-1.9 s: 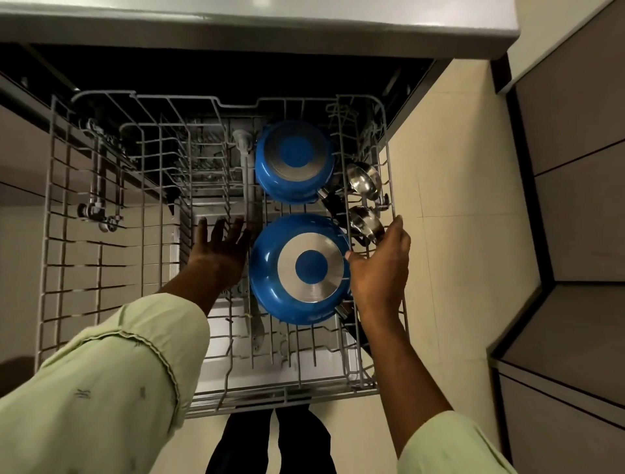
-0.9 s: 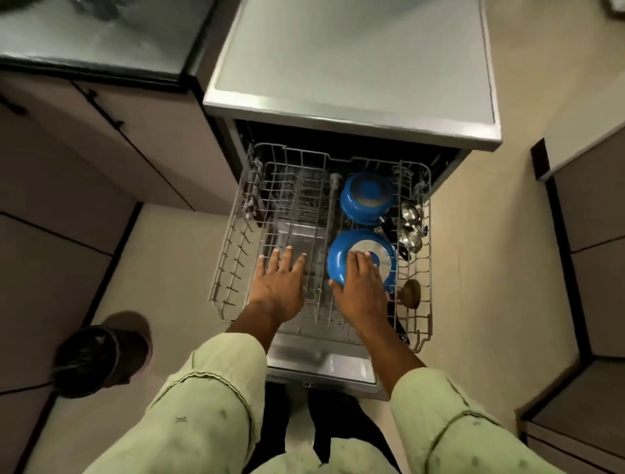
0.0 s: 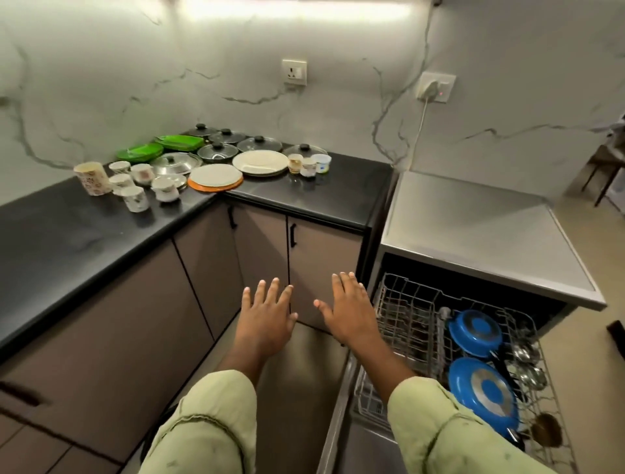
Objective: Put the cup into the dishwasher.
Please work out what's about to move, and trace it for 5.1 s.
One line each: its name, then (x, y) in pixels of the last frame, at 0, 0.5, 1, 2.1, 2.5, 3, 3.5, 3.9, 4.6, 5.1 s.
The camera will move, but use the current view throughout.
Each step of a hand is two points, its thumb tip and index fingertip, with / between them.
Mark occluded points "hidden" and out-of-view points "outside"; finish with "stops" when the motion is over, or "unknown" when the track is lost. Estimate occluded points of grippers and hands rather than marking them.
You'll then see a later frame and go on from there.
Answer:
white cup with dark pattern: (309, 167) (309, 167) (309, 167) (309, 167) (308, 167) (308, 168) (305, 184) (306, 201) (332, 248) (373, 292)
left hand: (296, 309)/(289, 278) (260, 266)/(257, 243) (259, 234)/(258, 216) (288, 195)/(290, 180) (287, 196)/(293, 184) (288, 195)/(293, 184) (289, 193)/(288, 184) (285, 203)/(288, 190) (305, 254)/(310, 238) (341, 290)/(349, 270)
right hand: (316, 297)/(337, 269) (278, 252)/(296, 233) (280, 220)/(295, 205) (299, 175)/(314, 167) (298, 171)/(315, 164) (298, 170)/(314, 163) (292, 187)/(309, 180) (290, 205)/(311, 196) (314, 253)/(339, 242) (352, 295)/(385, 286)

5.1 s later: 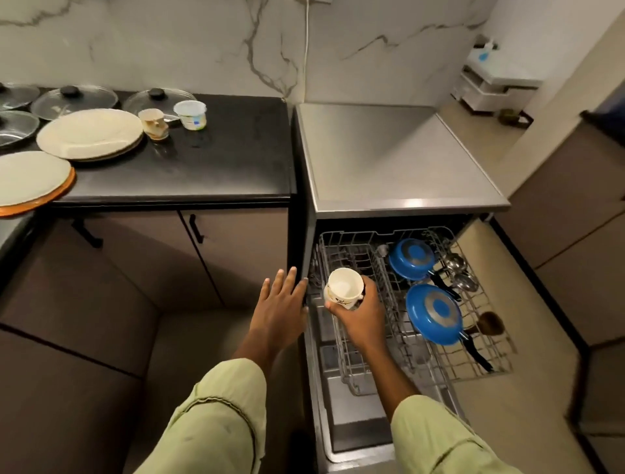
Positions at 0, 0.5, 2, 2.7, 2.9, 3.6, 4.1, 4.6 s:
white cup with dark pattern: (344, 288) (392, 290) (336, 255) (330, 254) (331, 254) stops
left hand: (307, 302)/(305, 271) (346, 296)/(344, 266) (337, 276)/(332, 249) (336, 277)/(332, 251) (336, 278)/(332, 251) (336, 278)/(331, 252) (343, 291)/(334, 263) (343, 302)/(331, 268)
right hand: (325, 304)/(355, 276) (373, 306)/(397, 281) (342, 264)/(336, 244) (337, 260)/(328, 241) (339, 261)/(328, 243) (341, 262)/(332, 241) (365, 283)/(364, 258) (363, 289)/(361, 264)

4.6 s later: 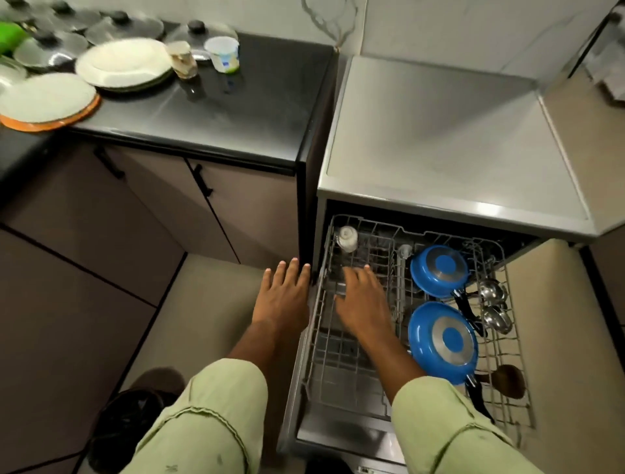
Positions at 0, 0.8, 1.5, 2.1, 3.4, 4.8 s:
cream cup with orange pattern: (182, 60) (182, 60) (182, 60) (182, 60) (181, 53) (176, 184)
left hand: (306, 298)/(306, 256) (35, 248)/(32, 192) (95, 149)/(95, 107) (157, 124)/(153, 90) (161, 132)/(176, 96) (142, 214)/(137, 168)
right hand: (337, 290)/(348, 261) (80, 239)/(91, 183) (132, 142)/(143, 105) (178, 96)/(190, 69) (163, 59)/(188, 46) (157, 208)/(185, 174)

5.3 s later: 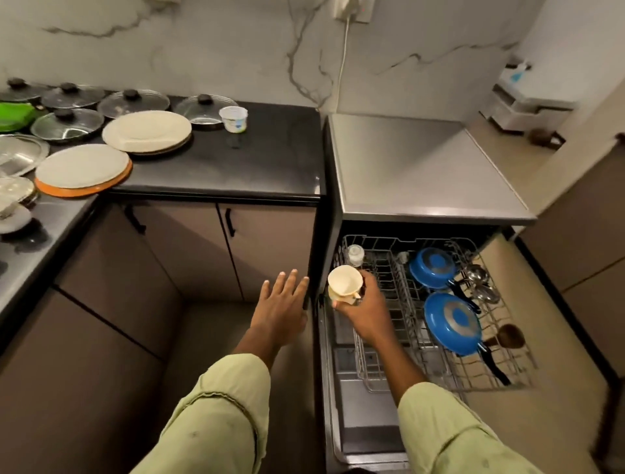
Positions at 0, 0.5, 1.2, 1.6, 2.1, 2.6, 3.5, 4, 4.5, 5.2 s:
cream cup with orange pattern: (345, 284) (399, 284) (364, 275) (357, 271) stops
left hand: (306, 307)/(306, 271) (372, 301)/(361, 276) (360, 291)/(351, 265) (362, 295)/(351, 268) (361, 298)/(352, 268) (364, 301)/(355, 270) (317, 295)/(312, 261) (188, 276)/(179, 231) (96, 281)/(78, 237) (40, 274)/(1, 250)
right hand: (330, 305)/(350, 272) (395, 298)/(400, 274) (365, 281)/(363, 262) (357, 282)/(357, 262) (357, 282)/(359, 257) (375, 292)/(375, 269) (339, 295)/(346, 265) (223, 261)/(234, 217) (132, 257)/(137, 214) (62, 231)/(56, 196)

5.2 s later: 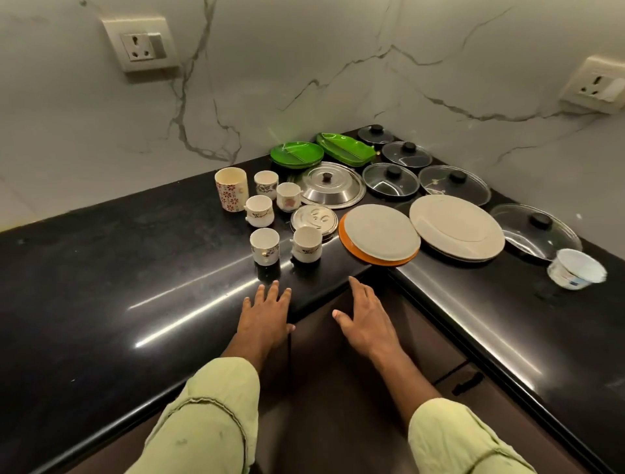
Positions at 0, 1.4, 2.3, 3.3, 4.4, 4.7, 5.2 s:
white cup with floral band: (307, 244) (323, 263) outside outside outside outside outside
left hand: (291, 325)/(287, 282) (288, 326)/(293, 276) outside/(407, 436) outside outside outside outside
right hand: (333, 310)/(352, 272) (313, 278)/(327, 253) outside outside outside outside outside

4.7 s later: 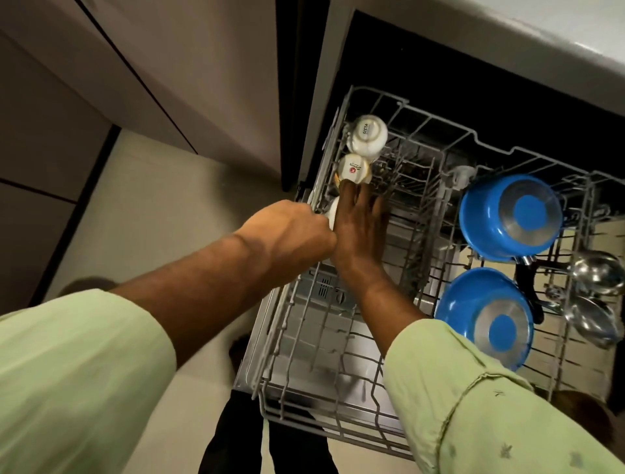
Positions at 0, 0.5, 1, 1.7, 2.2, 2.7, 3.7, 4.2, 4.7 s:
white cup with floral band: (335, 212) (336, 214) (342, 213) (356, 246) hidden hidden hidden hidden hidden
left hand: (310, 238)/(319, 238) (311, 241)/(324, 234) (301, 241)/(309, 235) (284, 353)/(286, 270) (75, 350)/(56, 142) unknown
right hand: (341, 224)/(349, 185) (340, 230)/(346, 196) (340, 253)/(364, 201) (352, 342)/(393, 291) (239, 315)/(343, 163) unknown

